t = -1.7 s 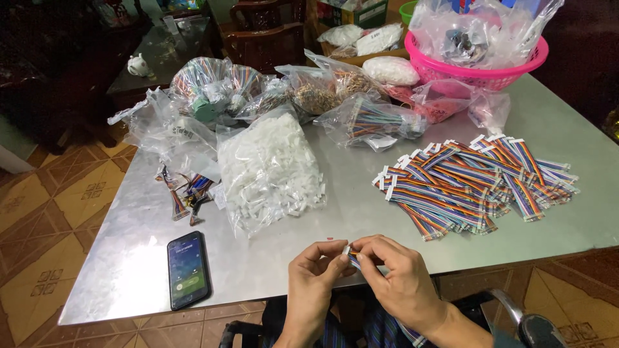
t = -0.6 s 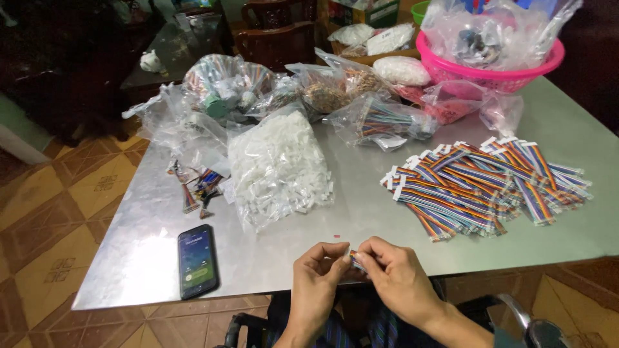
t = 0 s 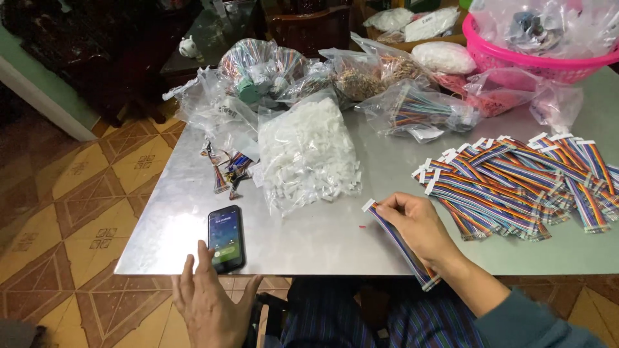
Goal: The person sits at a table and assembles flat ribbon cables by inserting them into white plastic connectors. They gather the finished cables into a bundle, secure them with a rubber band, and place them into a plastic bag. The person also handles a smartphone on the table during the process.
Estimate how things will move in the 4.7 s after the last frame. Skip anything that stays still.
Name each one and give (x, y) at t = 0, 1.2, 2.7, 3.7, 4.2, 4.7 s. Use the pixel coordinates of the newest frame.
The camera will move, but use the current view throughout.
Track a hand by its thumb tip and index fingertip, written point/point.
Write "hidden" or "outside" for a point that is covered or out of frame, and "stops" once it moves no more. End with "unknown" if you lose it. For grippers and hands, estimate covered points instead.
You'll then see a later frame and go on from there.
single rainbow ribbon cable: (400, 245) (405, 226) (407, 260) (390, 264) (396, 267) (402, 261)
left hand: (260, 278)/(200, 242) (271, 255)/(224, 217) (376, 225)/(379, 219) (379, 229)/(379, 220) (381, 231)/(378, 222) (377, 224)/(379, 222)
right hand: (377, 207)/(379, 218) (384, 189)/(388, 195) (391, 229)/(389, 238) (383, 236)/(383, 245) (383, 238)/(388, 246) (387, 232)/(390, 241)

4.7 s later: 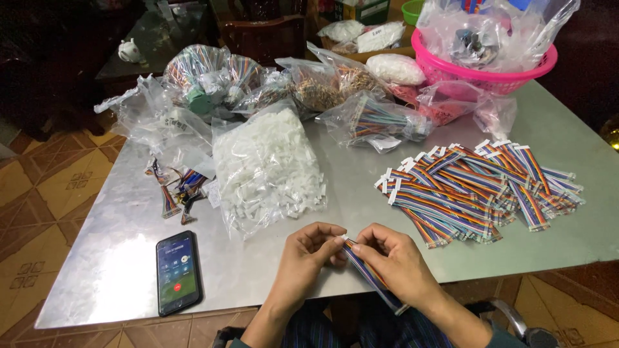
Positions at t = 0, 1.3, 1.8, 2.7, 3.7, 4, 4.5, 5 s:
single rainbow ribbon cable: (371, 275) (380, 282) (364, 273) (373, 268) (373, 285) (376, 288) (373, 288) (420, 231)
left hand: (344, 238)/(345, 235) (343, 233)/(344, 249) (335, 230)/(333, 244) (337, 246)/(334, 224) (344, 244)/(349, 250) (344, 243)/(343, 261) (342, 241)/(339, 260) (340, 243)/(342, 248)
right hand: (354, 246)/(358, 255) (350, 251)/(353, 259) (354, 271)/(365, 278) (364, 258)/(375, 269) (354, 258)/(357, 266) (354, 257)/(356, 267) (348, 260)/(353, 272) (395, 212)/(395, 211)

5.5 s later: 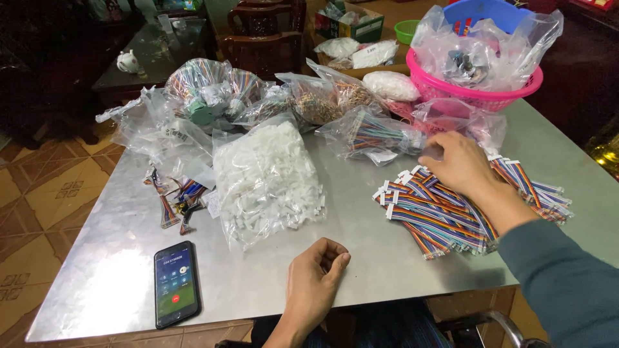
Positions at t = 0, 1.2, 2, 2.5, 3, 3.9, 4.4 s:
bundle of rainbow ribbon cables: (464, 206) (464, 206) (464, 206) (464, 206) (464, 206) (464, 206) (479, 207)
clear labelled bag of ribbon cables: (372, 136) (369, 138) (369, 129) (355, 198) (356, 197) (365, 138) (374, 142)
left hand: (345, 257)/(346, 262) (347, 256)/(348, 262) (347, 249)/(346, 254) (336, 243)/(343, 241) (347, 247)/(346, 236) (345, 253)/(345, 246) (441, 285)/(418, 230)
right hand: (422, 159)/(427, 147) (403, 155)/(405, 131) (372, 163)/(365, 155) (355, 234)/(348, 230) (353, 230)/(348, 231) (404, 160)/(399, 119) (432, 206)/(426, 175)

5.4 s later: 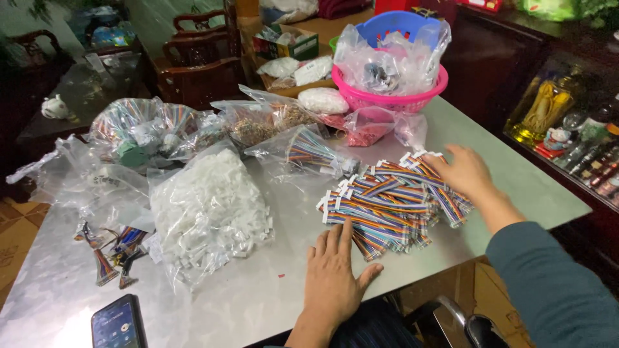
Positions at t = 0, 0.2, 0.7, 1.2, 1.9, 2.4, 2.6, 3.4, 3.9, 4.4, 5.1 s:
bundle of rainbow ribbon cables: (395, 205) (388, 203) (358, 219) (367, 217) (374, 215) (367, 214) (359, 216) (354, 219) (356, 221) (370, 222) (353, 224)
left hand: (382, 263)/(348, 218) (381, 262)/(347, 216) (357, 263)/(324, 230) outside outside (321, 313)/(277, 264) (327, 300)/(292, 255) (343, 246)/(311, 221) (359, 225)/(298, 208) (356, 231)/(304, 204) (354, 207)/(331, 213)
right hand: (424, 157)/(441, 148) (415, 174)/(438, 158) (404, 185)/(419, 188) unknown

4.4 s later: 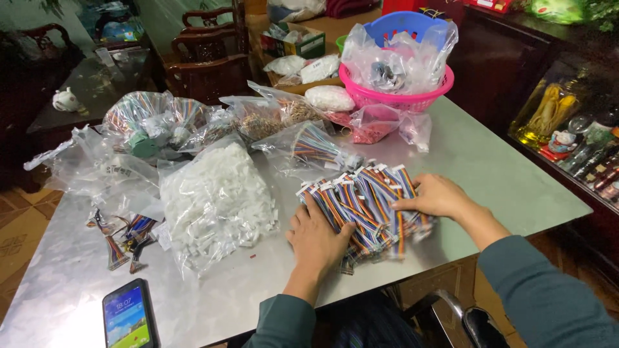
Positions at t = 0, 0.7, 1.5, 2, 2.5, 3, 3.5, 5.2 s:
bundle of rainbow ribbon cables: (368, 211) (352, 213) (349, 216) (323, 197) (331, 195) (303, 207) (313, 221) (293, 270)
left hand: (356, 224)/(305, 197) (354, 201)/(332, 207) (369, 231)/(335, 202) (339, 212)/(309, 174) (340, 221)/(321, 179) (318, 203)/(306, 196) (337, 215)/(312, 183) (307, 253)/(309, 250)
right hand: (387, 210)/(407, 200) (360, 199)/(356, 211) (336, 213)/(338, 218) (314, 208)/(332, 182) (329, 211)/(324, 204) (319, 253)/(310, 222) (286, 211)/(270, 139) (199, 232)/(200, 176)

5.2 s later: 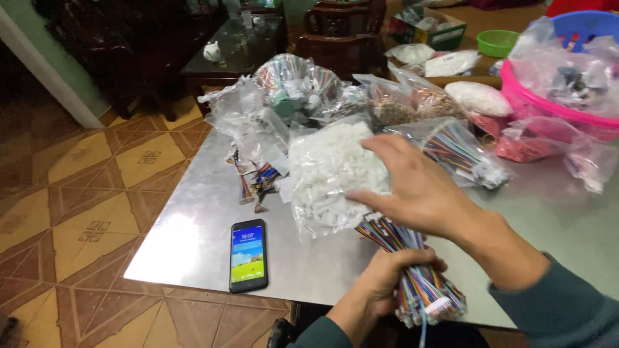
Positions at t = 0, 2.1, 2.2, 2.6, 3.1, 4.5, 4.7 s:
bundle of rainbow ribbon cables: (411, 269) hidden hidden (406, 259) (414, 280) (390, 268) (390, 264)
rubber band: hidden hidden hidden (420, 171) (447, 266) (498, 303) (455, 313)
right hand: (349, 201)/(358, 147) (267, 133)/(268, 135) (278, 115)/(283, 114) (419, 165)/(423, 169) (456, 271)/(463, 274) (453, 330)/(471, 301) (445, 316)/(466, 314)

